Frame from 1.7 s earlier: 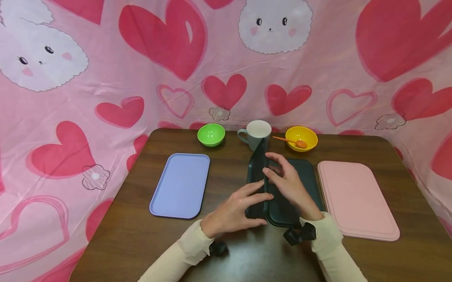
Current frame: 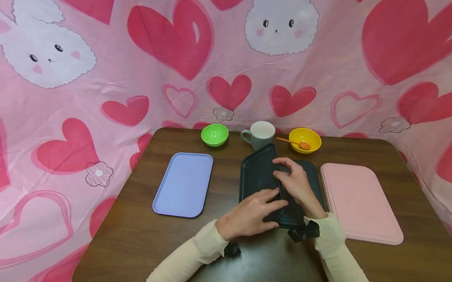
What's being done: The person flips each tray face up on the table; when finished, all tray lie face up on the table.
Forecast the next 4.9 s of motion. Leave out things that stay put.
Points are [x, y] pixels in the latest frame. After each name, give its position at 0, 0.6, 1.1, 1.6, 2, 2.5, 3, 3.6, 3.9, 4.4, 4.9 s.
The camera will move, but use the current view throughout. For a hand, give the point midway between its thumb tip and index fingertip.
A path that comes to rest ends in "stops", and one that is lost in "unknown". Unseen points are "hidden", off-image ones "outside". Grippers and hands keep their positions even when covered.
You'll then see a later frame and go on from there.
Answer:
left hand: [284, 217] [267, 207] [236, 190] [232, 191] [234, 194] [239, 197] [242, 199] [243, 195] [239, 190] [235, 187] [229, 182]

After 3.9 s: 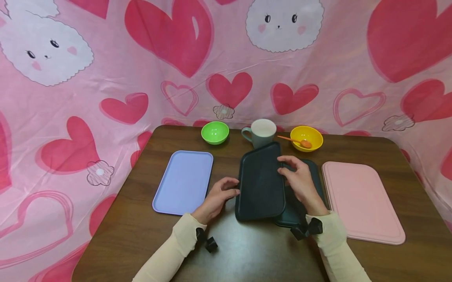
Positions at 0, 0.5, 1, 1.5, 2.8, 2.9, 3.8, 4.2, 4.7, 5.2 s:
dark green tray: [260, 183] [258, 181] [256, 180] [250, 180] [236, 187] stops
left hand: [239, 189] [236, 186] [230, 181] [225, 181] [212, 183] [212, 183] [214, 183] [214, 183] [214, 181] [213, 179]
right hand: [280, 164] [279, 164] [277, 165] [273, 167] [260, 177] [260, 178] [259, 179] stops

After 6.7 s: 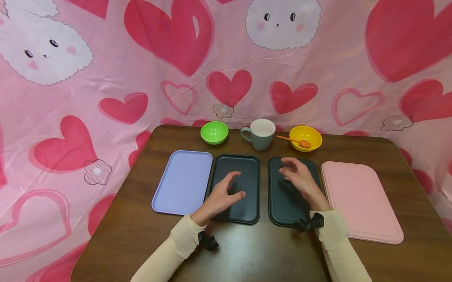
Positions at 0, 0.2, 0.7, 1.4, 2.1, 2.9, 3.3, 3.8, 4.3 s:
left hand: [243, 184] [253, 188] [264, 199] [271, 206] [273, 211] [279, 216] [280, 216] [281, 214] [283, 213]
right hand: [282, 165] [284, 164] [292, 165] [305, 162] [309, 165] [307, 167] [304, 169] stops

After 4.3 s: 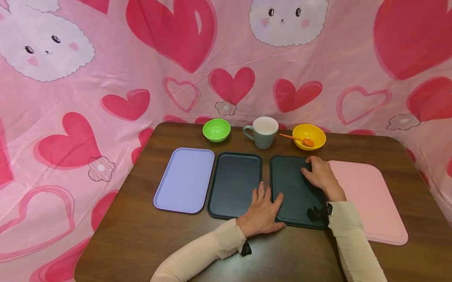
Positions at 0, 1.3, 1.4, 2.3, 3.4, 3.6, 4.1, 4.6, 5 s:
left hand: [286, 212] [289, 211] [289, 211] [288, 208] [286, 200] [287, 201] stops

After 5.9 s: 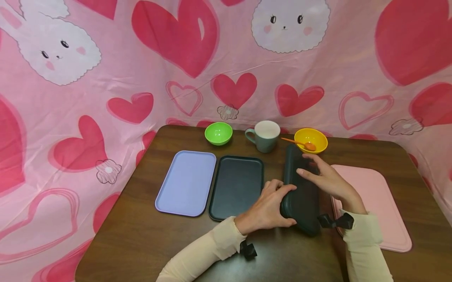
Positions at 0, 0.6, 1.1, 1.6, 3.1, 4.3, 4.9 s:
dark green tray: [302, 190] [305, 188] [309, 188] [310, 188] [317, 189] [321, 192] [323, 193]
left hand: [298, 207] [307, 208] [313, 209] [318, 212] [326, 221] [309, 216] [307, 220]
right hand: [303, 163] [305, 162] [307, 162] [308, 162] [317, 166] [322, 169] [329, 169]

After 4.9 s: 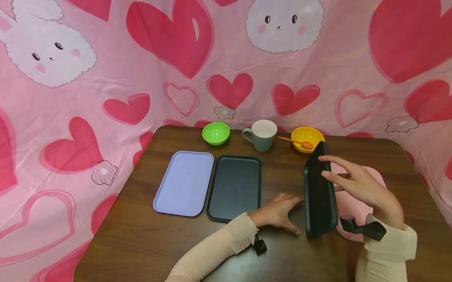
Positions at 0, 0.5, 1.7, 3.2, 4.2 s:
dark green tray: [319, 191] [318, 192] [326, 194] [327, 190] [327, 175]
right hand: [325, 167] [328, 168] [345, 173] [353, 170] [364, 162]

